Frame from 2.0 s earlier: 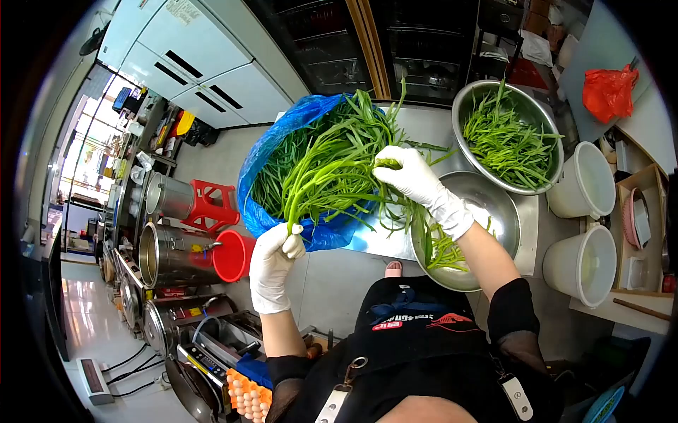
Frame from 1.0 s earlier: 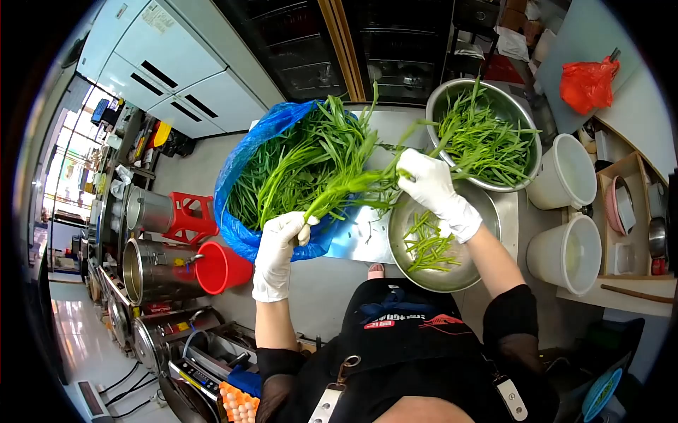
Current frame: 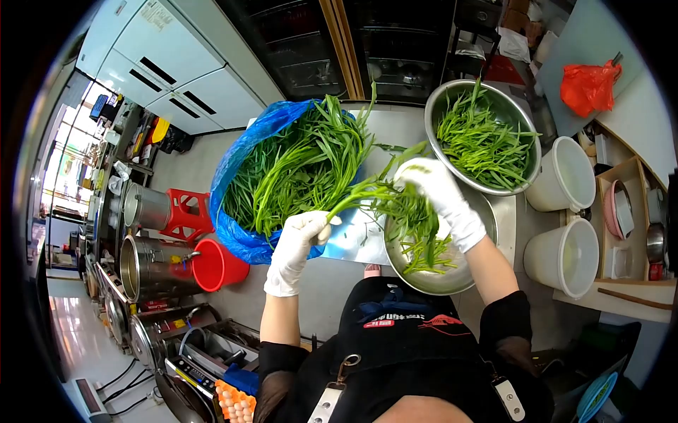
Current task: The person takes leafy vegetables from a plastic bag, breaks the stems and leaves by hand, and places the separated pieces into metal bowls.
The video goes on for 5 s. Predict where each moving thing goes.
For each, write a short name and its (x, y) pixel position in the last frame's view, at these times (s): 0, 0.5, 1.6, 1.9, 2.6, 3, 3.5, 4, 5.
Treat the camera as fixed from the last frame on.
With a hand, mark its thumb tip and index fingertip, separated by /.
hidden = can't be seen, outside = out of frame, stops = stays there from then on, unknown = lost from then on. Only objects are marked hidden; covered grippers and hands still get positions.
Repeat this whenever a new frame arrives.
bunch of water spinach: (387, 196) (363, 204) (395, 185) (402, 208) (523, 132) (481, 137) hidden hidden hidden
bunch of water spinach: hidden hidden hidden hidden hidden hidden hidden (307, 176) (335, 180)
left hand: (324, 218)/(336, 224) (345, 214)/(354, 217) (349, 225)/(353, 228) (362, 218)/(369, 222) (420, 254)/(423, 231) (345, 232)/(345, 219) (306, 219)/(302, 212) (280, 193)/(291, 194) (312, 195)/(322, 194)
right hand: (404, 176)/(399, 177) (374, 208)/(362, 195) (360, 229)/(348, 215) (384, 202)/(384, 194) (542, 103)/(539, 99) (476, 152)/(468, 143) (459, 156)/(459, 133) (384, 202)/(380, 185) (327, 207)/(326, 208)

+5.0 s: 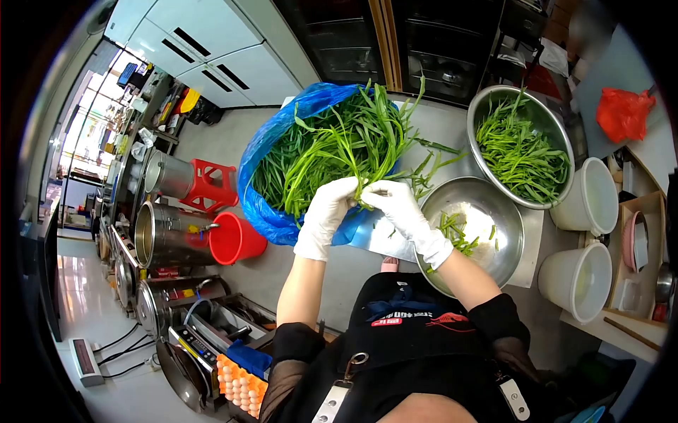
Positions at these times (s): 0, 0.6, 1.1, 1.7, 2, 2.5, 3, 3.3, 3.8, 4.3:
bunch of water spinach: (376, 169) (377, 175) (379, 172) (379, 187) (384, 200) (389, 197) (406, 202) (425, 226) (498, 223) (464, 222)
left hand: (350, 182)/(360, 182) (355, 184)/(366, 184) (359, 190)/(368, 189) (355, 228)/(355, 226) (352, 237)/(351, 229) (360, 223)/(358, 222) (381, 229)/(382, 238) (411, 231)/(412, 237) (362, 208)/(355, 200) (308, 204)/(305, 200)
right hand: (365, 197)/(363, 197) (388, 194)/(387, 188) (373, 206)/(369, 196) (401, 185)/(394, 181) (401, 202)/(392, 192) (412, 187)/(404, 185) (395, 238)/(386, 221) (422, 231)/(419, 221) (512, 199)/(506, 199) (475, 191)/(467, 198)

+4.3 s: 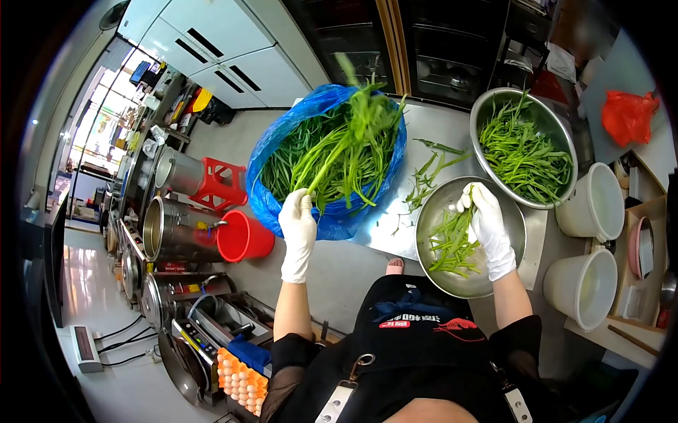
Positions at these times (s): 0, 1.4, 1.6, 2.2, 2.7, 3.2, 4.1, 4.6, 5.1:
bunch of water spinach: (463, 217) (408, 223) (422, 220) (437, 174) (446, 183) (432, 180) (428, 193) (489, 198) (483, 197)
water spinach stalk: (347, 137) (257, 119) (293, 128) (390, 182) (395, 201) (391, 201) hidden hidden hidden
left hand: (313, 198)/(310, 194) (240, 208)/(246, 202) (257, 211)/(261, 206) (310, 218)/(317, 205) (321, 222)/(333, 206) (339, 221)/(342, 208) (385, 234)/(385, 234) (440, 236)/(443, 225) (351, 215)/(342, 211)
right hand: (474, 187)/(466, 193) (368, 186)/(381, 193) (392, 188)/(393, 191) (443, 177)/(439, 167) (409, 213)/(399, 199) (405, 200)/(402, 194) (389, 243)/(389, 221) (509, 200)/(503, 191) (498, 185)/(489, 181)

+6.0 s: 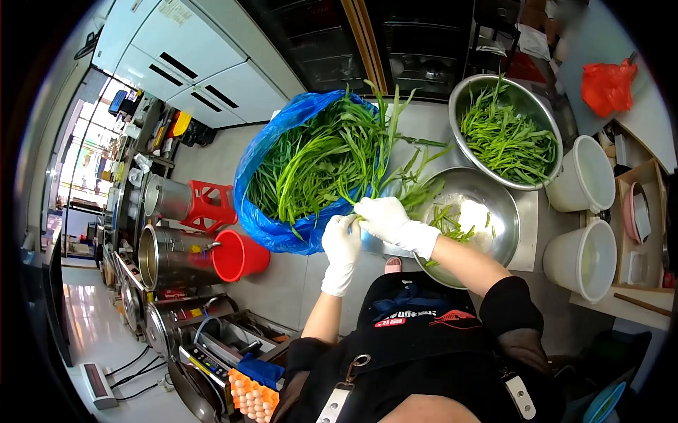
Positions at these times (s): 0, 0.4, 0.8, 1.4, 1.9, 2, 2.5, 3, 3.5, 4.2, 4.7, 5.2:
bunch of water spinach: (415, 199) (412, 195) (440, 196) (434, 192) (430, 170) (428, 175) (453, 182) (450, 188) (442, 208) (444, 190) (436, 217) (431, 174)
water spinach stalk: hidden hidden hidden (344, 167) (380, 206) (384, 208) (391, 211) (384, 213) (383, 198) (389, 211) (397, 198) hidden
left hand: (355, 220)/(352, 217) (343, 218)/(342, 206) (341, 208)/(340, 202) (296, 212)/(304, 210) (306, 236)/(309, 231) (308, 237)/(310, 231) (310, 241)/(313, 231) (309, 237)/(312, 231) (316, 226)/(319, 220) (345, 220)/(349, 216) (358, 218)/(360, 214) (374, 209)/(384, 210)
right hand: (361, 218)/(363, 215) (406, 162)/(404, 166) (449, 156)/(442, 160) (430, 156)/(425, 157) (424, 170)/(419, 165) (424, 177)/(419, 172) (420, 205)/(412, 197) (413, 207)/(406, 199) (443, 161)/(437, 161) (405, 220)/(398, 211) (414, 198)/(410, 192) (398, 215)/(393, 201)

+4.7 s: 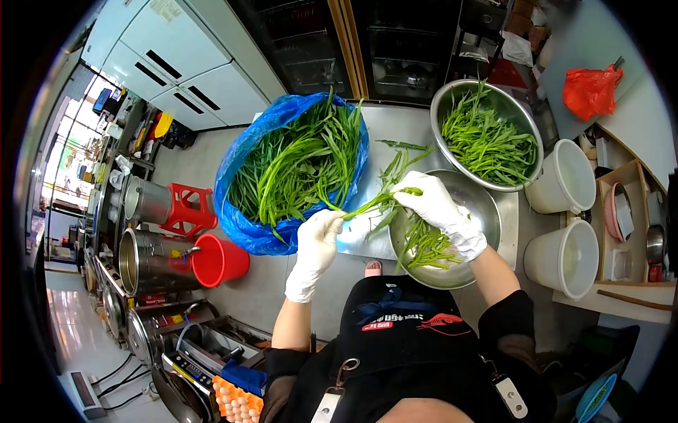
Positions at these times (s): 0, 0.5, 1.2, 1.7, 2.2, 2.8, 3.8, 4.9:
bunch of water spinach: (418, 217) (414, 175) (480, 186) (480, 194) (450, 215) (448, 218) (408, 183) (471, 186)
water spinach stalk: hidden hidden hidden hidden (276, 173) (256, 169) (350, 197) hidden
left hand: (341, 219)/(343, 214) (357, 210)/(366, 211) (412, 234)/(416, 225) (258, 218)/(254, 213) (267, 214)/(263, 213) (244, 216)/(251, 214) (311, 232)/(312, 225) (408, 223)/(411, 215)
right hand: (396, 198)/(393, 193) (381, 214)/(376, 201) (499, 166)/(494, 161) (530, 168)/(521, 162) (486, 161)/(485, 161) (470, 164)/(471, 168) (382, 189)/(377, 181) (480, 153)/(476, 146)

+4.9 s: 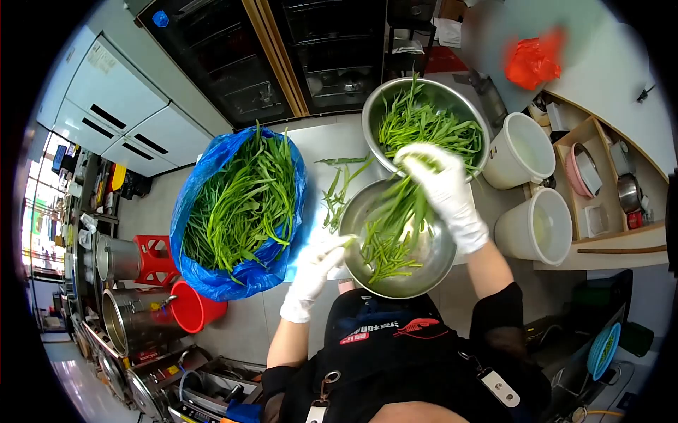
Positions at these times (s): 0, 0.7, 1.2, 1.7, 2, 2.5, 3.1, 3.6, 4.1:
bunch of water spinach: (405, 201) (424, 129) hidden hidden hidden hidden hidden hidden hidden
water spinach stalk: hidden hidden hidden hidden (222, 214) (214, 222) (216, 244) (225, 240) (236, 237)
left hand: (347, 251)/(352, 240) (311, 261)/(307, 248) (280, 252)/(281, 256) (197, 257)/(198, 251) (215, 252)/(215, 248) (210, 258)/(214, 254) (225, 269)/(234, 267) (237, 271)/(241, 265) (235, 292)/(231, 285)
right hand: (408, 164)/(402, 158) (387, 139)/(385, 134) (379, 138)/(378, 116) (349, 206)/(345, 195) (340, 231)/(335, 223) (331, 248)/(328, 240) (246, 270)/(236, 263) (249, 275)/(245, 270) (311, 230)/(302, 231)

